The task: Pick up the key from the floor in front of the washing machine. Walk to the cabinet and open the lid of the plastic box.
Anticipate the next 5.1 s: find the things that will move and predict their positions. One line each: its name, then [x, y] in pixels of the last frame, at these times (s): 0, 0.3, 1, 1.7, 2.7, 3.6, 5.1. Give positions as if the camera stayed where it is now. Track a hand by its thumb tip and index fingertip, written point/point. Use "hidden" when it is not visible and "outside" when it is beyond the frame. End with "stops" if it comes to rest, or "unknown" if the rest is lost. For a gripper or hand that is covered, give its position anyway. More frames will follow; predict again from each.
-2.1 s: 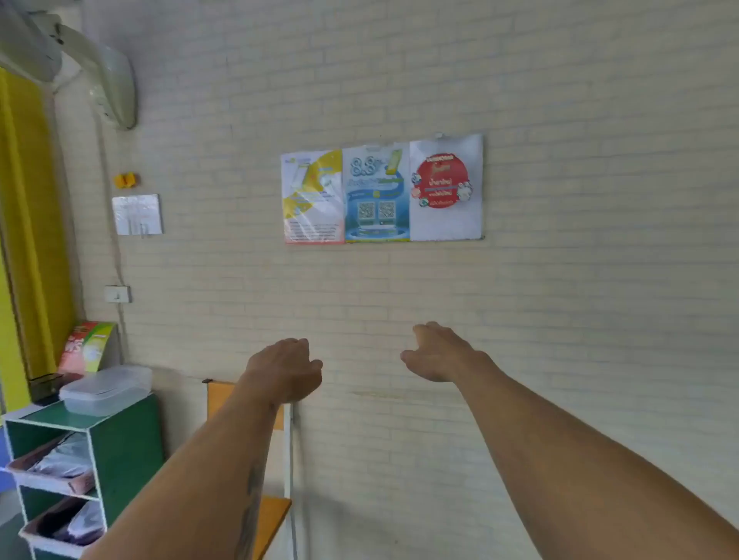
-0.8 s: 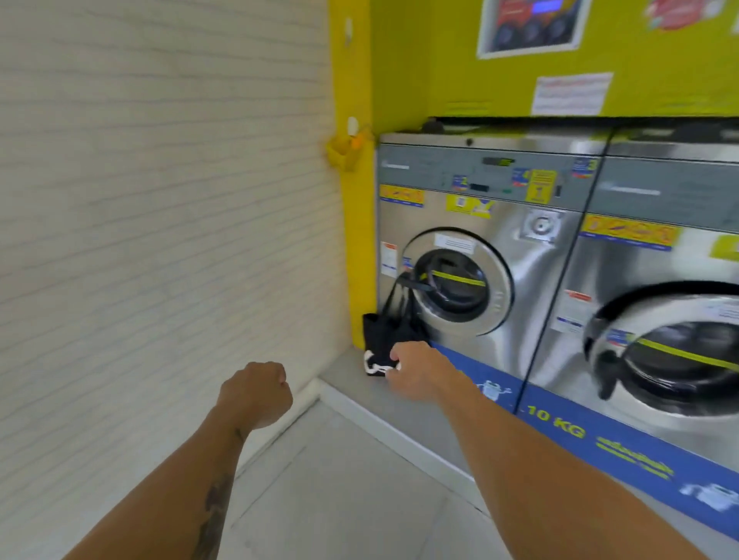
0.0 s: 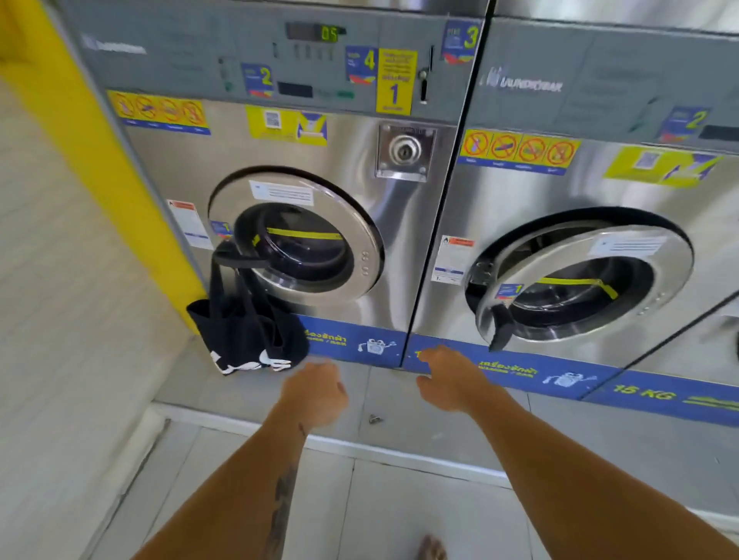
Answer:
small metal key on a ring: [375, 419] [375, 419] [375, 419] hidden [225, 389] hidden hidden
left hand: [336, 381]/[337, 385] [364, 383]/[365, 388] [380, 418]/[380, 405] [360, 408]/[362, 408] [216, 400]/[233, 385] unknown
right hand: [421, 376]/[424, 360] [425, 374]/[426, 358] [395, 421]/[397, 403] [391, 413]/[392, 399] [297, 350]/[293, 337] unknown

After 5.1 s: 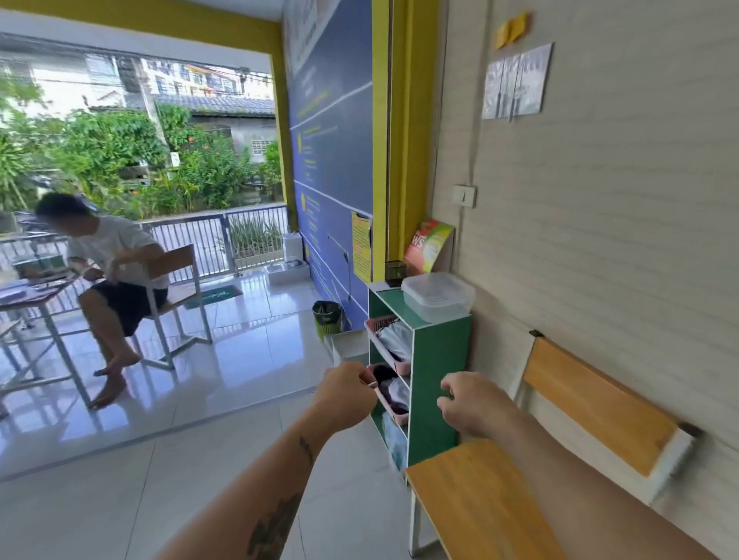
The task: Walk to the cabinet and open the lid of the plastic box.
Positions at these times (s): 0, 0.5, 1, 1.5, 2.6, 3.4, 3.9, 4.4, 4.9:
small metal key on a ring: [372, 384] [376, 299] [394, 268] [398, 282] hidden hidden hidden hidden hidden
left hand: [358, 390]/[375, 391] [372, 300]/[382, 302] [391, 270]/[398, 270] [394, 283]/[401, 283] [400, 289]/[411, 284] stops
right hand: [445, 399]/[453, 405] [418, 301]/[421, 303] [419, 284]/[425, 281] [404, 283]/[420, 279] [401, 286]/[418, 279] [402, 284]/[418, 273] [401, 283]/[415, 272] [401, 280]/[411, 275] [401, 274]/[412, 272]

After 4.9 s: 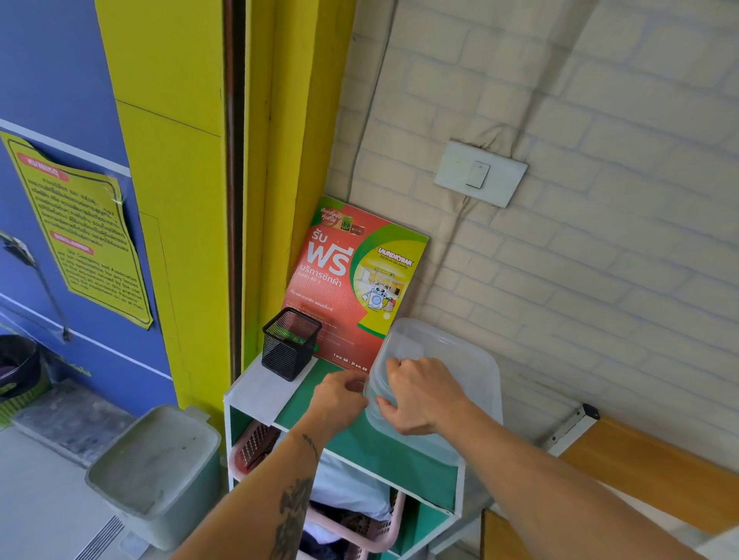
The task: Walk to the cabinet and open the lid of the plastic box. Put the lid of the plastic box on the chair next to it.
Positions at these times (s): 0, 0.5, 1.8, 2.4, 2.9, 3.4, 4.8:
small metal key on a ring: hidden hidden [333, 409] [333, 409] hidden hidden [380, 380]
clear plastic box lid: [436, 383] [435, 384] [481, 388] outside outside outside hidden
left hand: [368, 405]/[376, 384] [349, 380]/[365, 368] [451, 372]/[442, 338] [640, 559]/[616, 504] outside outside [387, 392]/[410, 384]
right hand: [379, 391]/[396, 372] [399, 397]/[411, 367] [525, 397]/[545, 378] outside outside outside [447, 441]/[452, 396]

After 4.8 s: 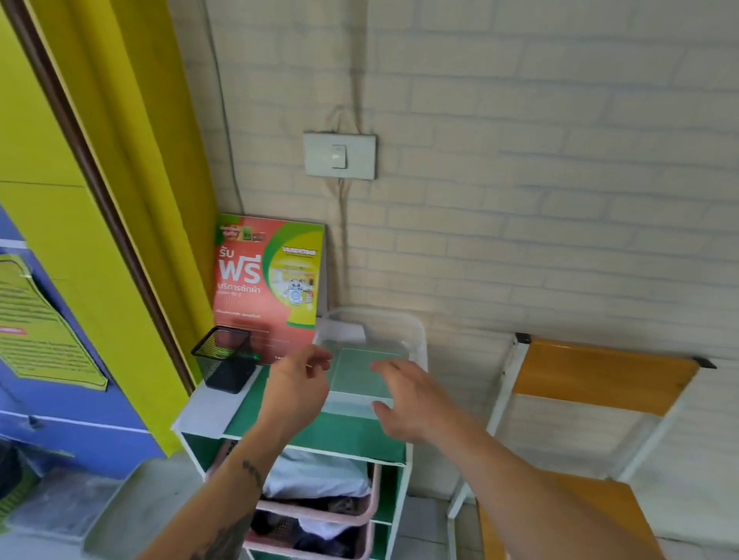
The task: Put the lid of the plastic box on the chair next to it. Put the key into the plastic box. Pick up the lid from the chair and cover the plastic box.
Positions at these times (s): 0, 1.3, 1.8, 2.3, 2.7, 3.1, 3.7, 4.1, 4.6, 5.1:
small metal key on a ring: [312, 366] [319, 328] [364, 358] [364, 379] stops
clear plastic box lid: hidden [564, 553] [564, 553] [564, 553] [564, 553] [564, 553] [564, 553] [564, 553] [585, 552] [638, 463]
left hand: [306, 373]/[327, 359] [319, 330]/[330, 314] [354, 367]/[371, 358] [347, 344]/[364, 344] [358, 338]/[372, 333] [465, 383]/[484, 378] [572, 531]/[567, 514] outside/[527, 524] [558, 552]/[544, 512] [585, 450]/[571, 409]
right hand: [371, 400]/[373, 359] [363, 407]/[355, 403] [363, 409]/[357, 401] [361, 409]/[359, 403] [366, 389]/[364, 368] [542, 439]/[539, 415] outside outside outside [676, 488]/[683, 462]

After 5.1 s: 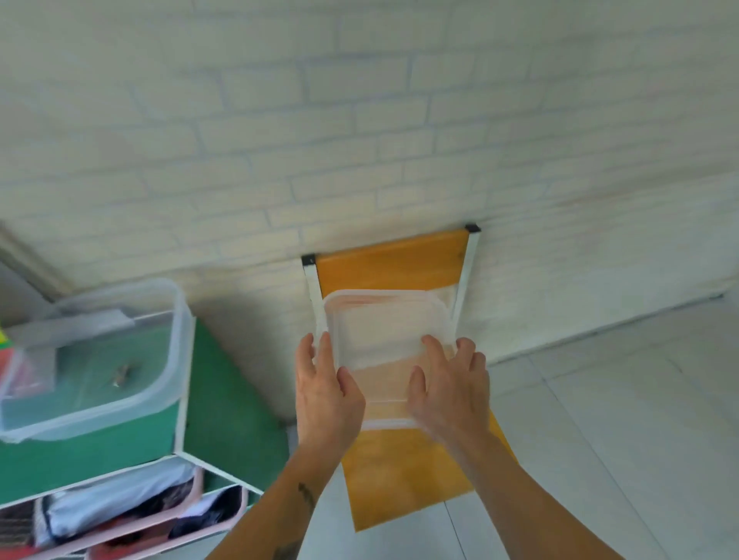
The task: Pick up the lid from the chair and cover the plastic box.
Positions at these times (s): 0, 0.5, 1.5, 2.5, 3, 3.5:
clear plastic box lid: [389, 358] [218, 320] [69, 352] [80, 352] [87, 352] [93, 353]
left hand: [338, 367]/[325, 331] [144, 343]/[128, 300] outside/[5, 343] [45, 351]/[53, 312] [43, 355]/[66, 314] [60, 350]/[64, 316]
right hand: [418, 368]/[429, 340] [242, 325]/[267, 282] [93, 351]/[124, 315] [90, 338]/[109, 291] [100, 343]/[121, 295] [95, 338]/[122, 294]

